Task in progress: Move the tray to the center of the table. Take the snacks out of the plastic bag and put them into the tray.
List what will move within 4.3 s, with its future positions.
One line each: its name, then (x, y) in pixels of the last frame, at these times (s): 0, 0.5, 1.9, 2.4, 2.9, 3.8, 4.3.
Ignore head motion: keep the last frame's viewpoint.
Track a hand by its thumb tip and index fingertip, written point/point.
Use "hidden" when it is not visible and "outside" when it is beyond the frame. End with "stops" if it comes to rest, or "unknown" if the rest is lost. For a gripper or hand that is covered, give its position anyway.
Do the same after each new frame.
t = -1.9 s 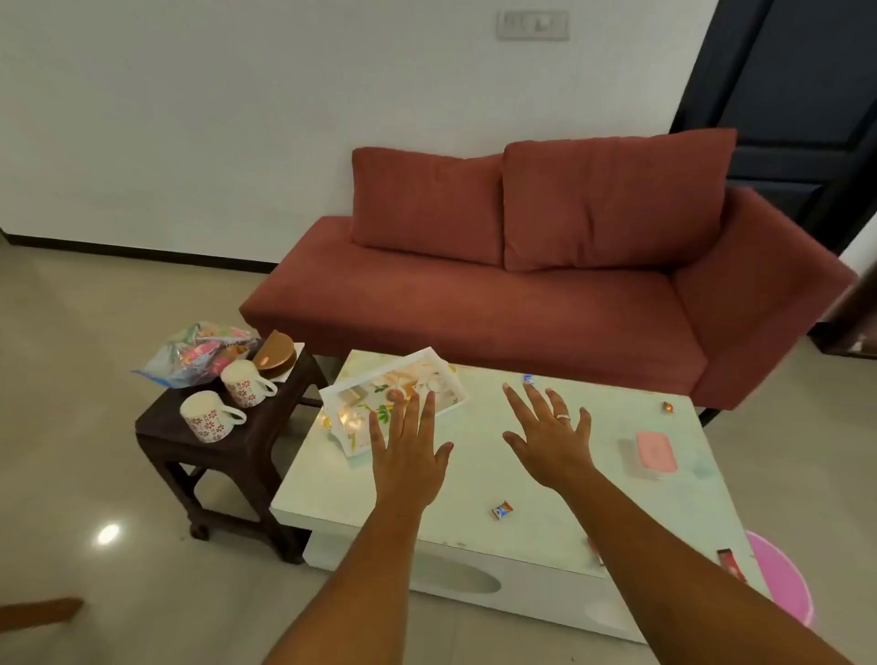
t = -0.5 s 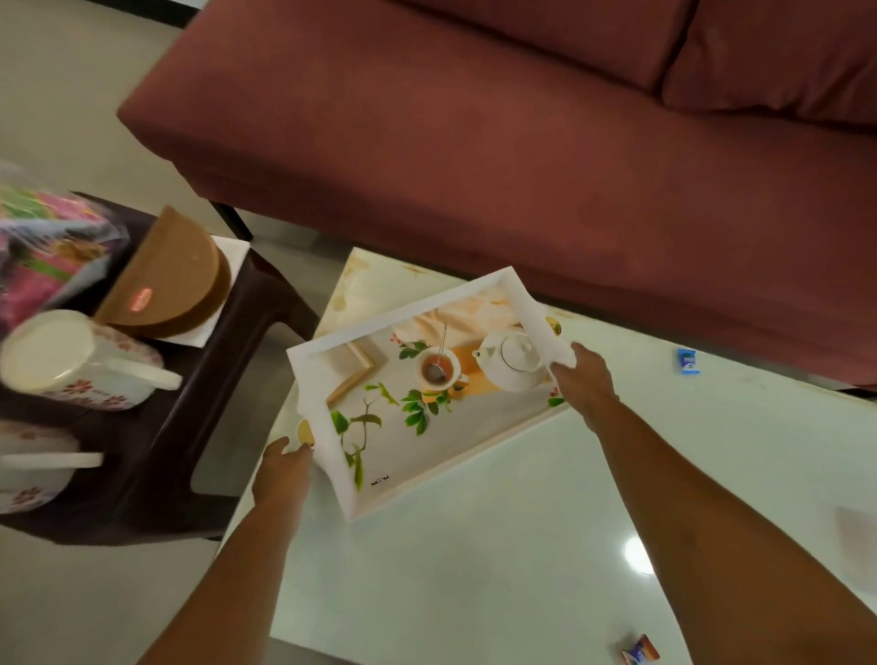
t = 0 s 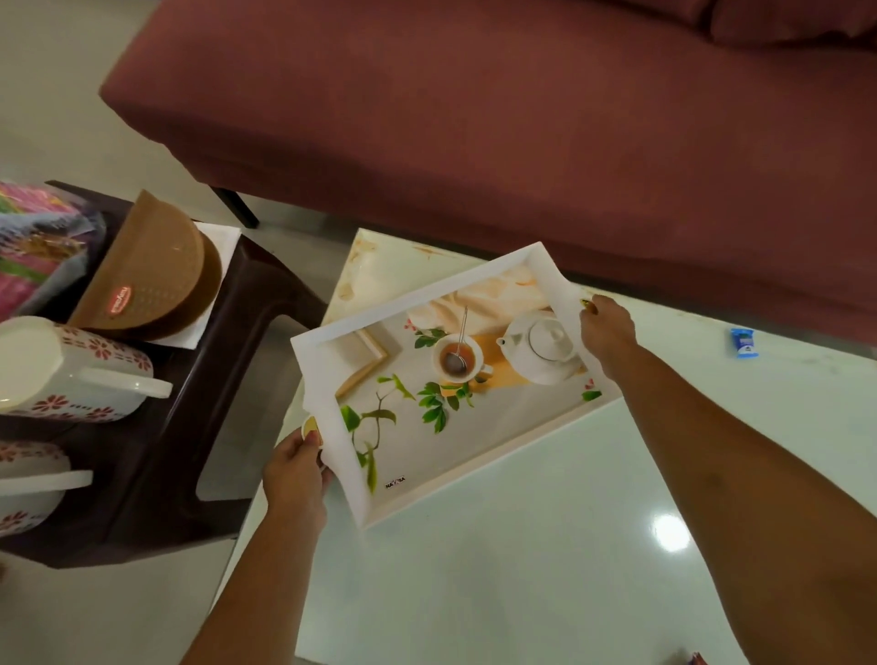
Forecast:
white printed serving tray: (451, 381) (531, 410) (508, 458) stops
clear zip bag with blue seal: (41, 250) (41, 250) (41, 250) (41, 250) (41, 250) (84, 264) (16, 203)
left hand: (317, 436)/(316, 425) (366, 387)/(372, 375) (336, 412)/(327, 396) outside outside outside outside
right hand: (593, 312)/(597, 303) (717, 423)/(706, 414) (563, 471)/(627, 459) (245, 561)/(275, 482) outside outside outside

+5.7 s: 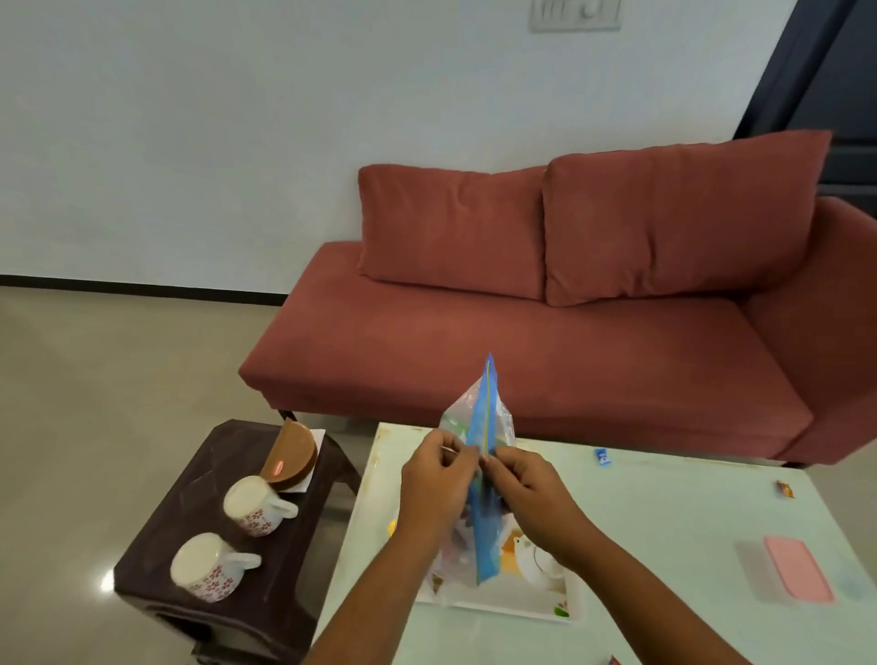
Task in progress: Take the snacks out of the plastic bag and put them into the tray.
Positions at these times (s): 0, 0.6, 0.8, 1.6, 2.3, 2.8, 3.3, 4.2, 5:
clear zip bag with blue seal: (478, 473) (535, 534) (556, 538) (527, 529) (519, 527) (520, 547) (490, 524) (484, 516) (448, 481)
green Soya Sticks packet: hidden hidden hidden (514, 472) (499, 478) (489, 482) (477, 448) (458, 481) (440, 470)
left hand: (474, 442)/(467, 459) (505, 435)/(526, 443) (513, 430)/(529, 446) (504, 406)/(502, 427) (481, 427)/(489, 438) (456, 448)/(463, 466) (460, 460)/(469, 479) (458, 495)/(459, 505) (402, 442)/(413, 460)
right hand: (481, 454)/(482, 488) (507, 423)/(510, 419) (506, 403)/(512, 417) (518, 406)/(512, 421) (492, 428)/(497, 446) (501, 432)/(511, 447) (492, 453)/(494, 473) (474, 469)/(472, 484) (508, 501)/(522, 500)

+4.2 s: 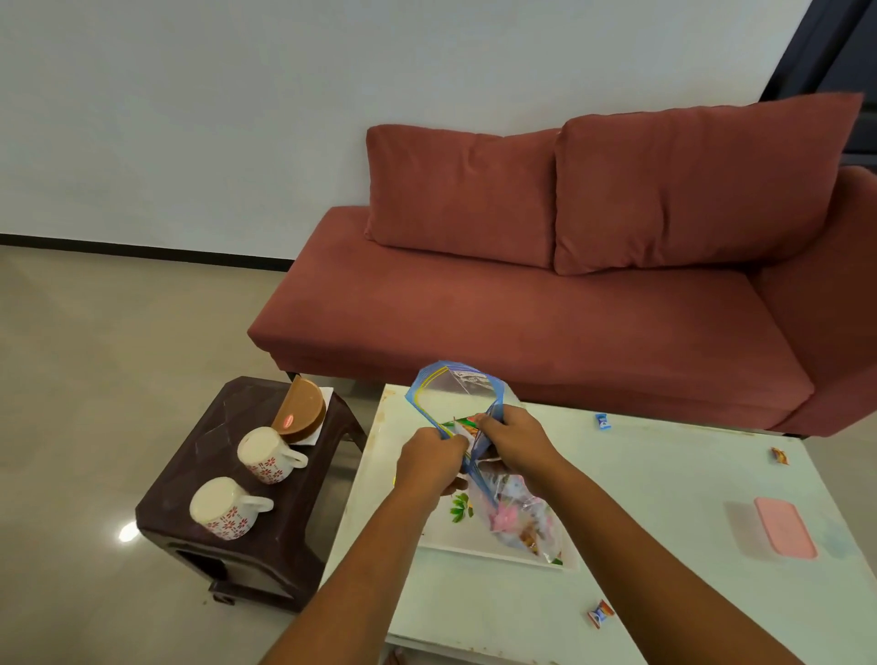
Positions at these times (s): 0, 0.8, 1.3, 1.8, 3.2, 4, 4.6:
clear zip bag with blue seal: (486, 466) (454, 431) (461, 455) (436, 456) (406, 488) (421, 454) (435, 433)
green Soya Sticks packet: (463, 428) (446, 419) (455, 442) (433, 455) (410, 475) (429, 440) (578, 425)
left hand: (462, 441)/(463, 451) (410, 391)/(420, 408) (433, 392)/(438, 418) (412, 399)/(410, 431) (418, 427)/(421, 451) (408, 419)/(415, 434) (401, 406)/(398, 422)
right hand: (479, 416)/(476, 430) (510, 449)/(524, 449) (467, 453)/(449, 410) (438, 424)/(435, 427) (419, 446)/(413, 460) (436, 438)/(437, 428) (596, 444)/(576, 433)

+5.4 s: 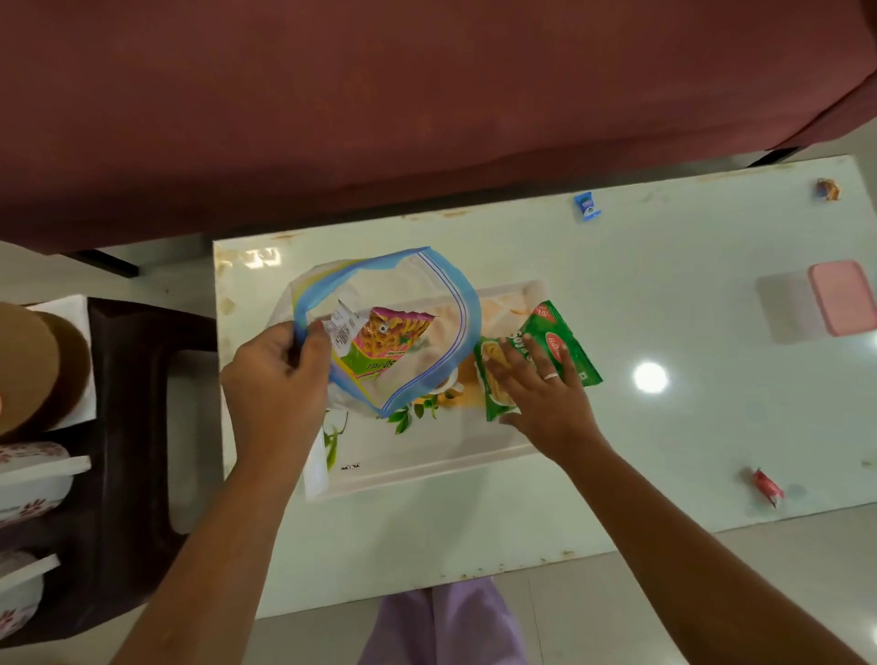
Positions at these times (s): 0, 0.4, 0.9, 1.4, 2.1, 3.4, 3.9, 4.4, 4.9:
clear zip bag with blue seal: (381, 333) (398, 319) (358, 315) (300, 334) (382, 350) (302, 350) (315, 351) (367, 369) (379, 370)
green Soya Sticks packet: (537, 359) (543, 326) (516, 319) (524, 307) (518, 321) stops
pink Tedhe Medhe packet: (384, 340) (406, 325) (372, 330) (320, 355) (369, 360) (385, 360) (412, 366) (549, 405) (550, 399)
left hand: (317, 318)/(324, 355) (361, 300)/(369, 329) (258, 290)/(271, 331) (188, 298)/(190, 338) (326, 328)/(331, 355) (328, 326)/(344, 357) (329, 334)/(339, 363) (345, 340)/(348, 374) (360, 341)/(362, 372)
right hand: (508, 435)/(496, 370) (497, 370)/(495, 310) (528, 335)/(503, 299) (485, 357)/(494, 292) (500, 298)/(493, 277) (394, 430)/(408, 379) (425, 380)/(435, 338) (542, 405)/(550, 404) (543, 402)/(584, 427)

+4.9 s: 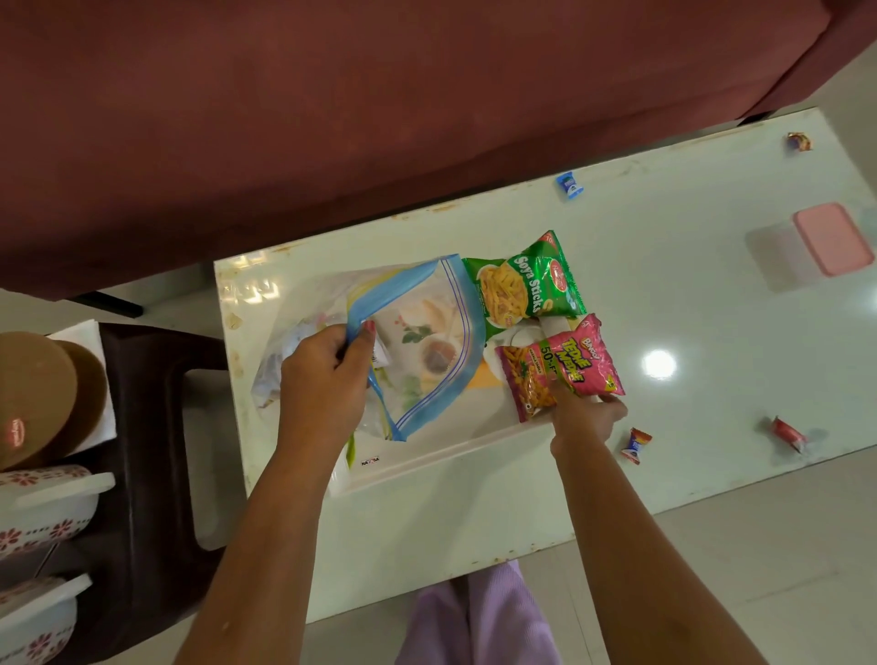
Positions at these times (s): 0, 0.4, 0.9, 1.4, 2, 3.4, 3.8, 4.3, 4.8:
clear zip bag with blue seal: (388, 346) (383, 349) (355, 361) (349, 365) (370, 339) (354, 322) (357, 321) (363, 327) (367, 333)
pink Tedhe Medhe packet: (559, 367) (564, 351) stops
pink Tedhe Medhe packet: hidden hidden (327, 347) (346, 357) (418, 348) (451, 279) (522, 340) (499, 353) (505, 380)
left hand: (366, 317)/(372, 350) (347, 320)/(361, 351) (295, 332)/(318, 361) (288, 326)/(312, 352) (307, 318)/(336, 274) (342, 304)/(318, 282) (304, 306)/(302, 278) (314, 315)/(313, 291) (321, 324)/(318, 299)
right hand: (552, 373)/(596, 394) (520, 330)/(548, 315) (375, 362)/(328, 329) (380, 343)/(369, 336) (489, 345)/(471, 342) (525, 263)/(540, 268) (562, 363)/(570, 370) (547, 362)/(554, 370) (554, 398)/(560, 401)

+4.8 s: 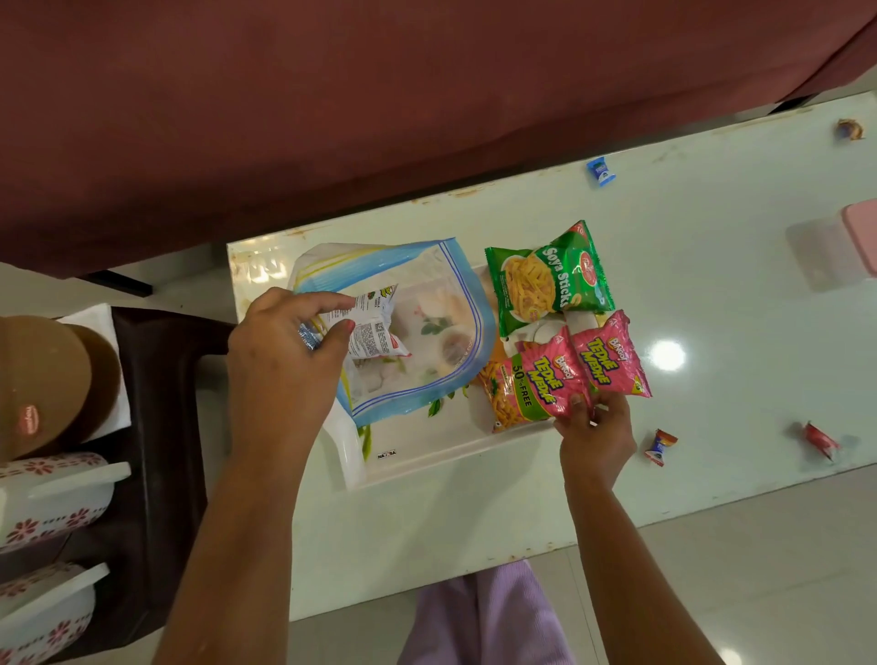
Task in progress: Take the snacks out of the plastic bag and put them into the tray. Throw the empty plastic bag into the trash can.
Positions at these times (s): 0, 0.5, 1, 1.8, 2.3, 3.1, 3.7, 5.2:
clear zip bag with blue seal: (395, 329) (404, 338) (380, 362) (363, 348) (361, 384) (227, 286) (191, 353) outside
pink Tedhe Medhe packet: (363, 325) (372, 332) (356, 343) (408, 358) (421, 307) (548, 273) (484, 300) outside
left hand: (347, 318)/(344, 292) (361, 332)/(358, 303) (345, 367)/(325, 295) (332, 381)/(308, 290) (377, 353)/(332, 324) (212, 339)/(178, 274) (252, 379)/(233, 309) unknown
right hand: (581, 398)/(587, 401) (598, 396)/(622, 396) (408, 370)/(361, 315) (445, 361)/(436, 328) (501, 270)/(461, 325) (558, 262)/(556, 267) (497, 285)/(512, 280) unknown

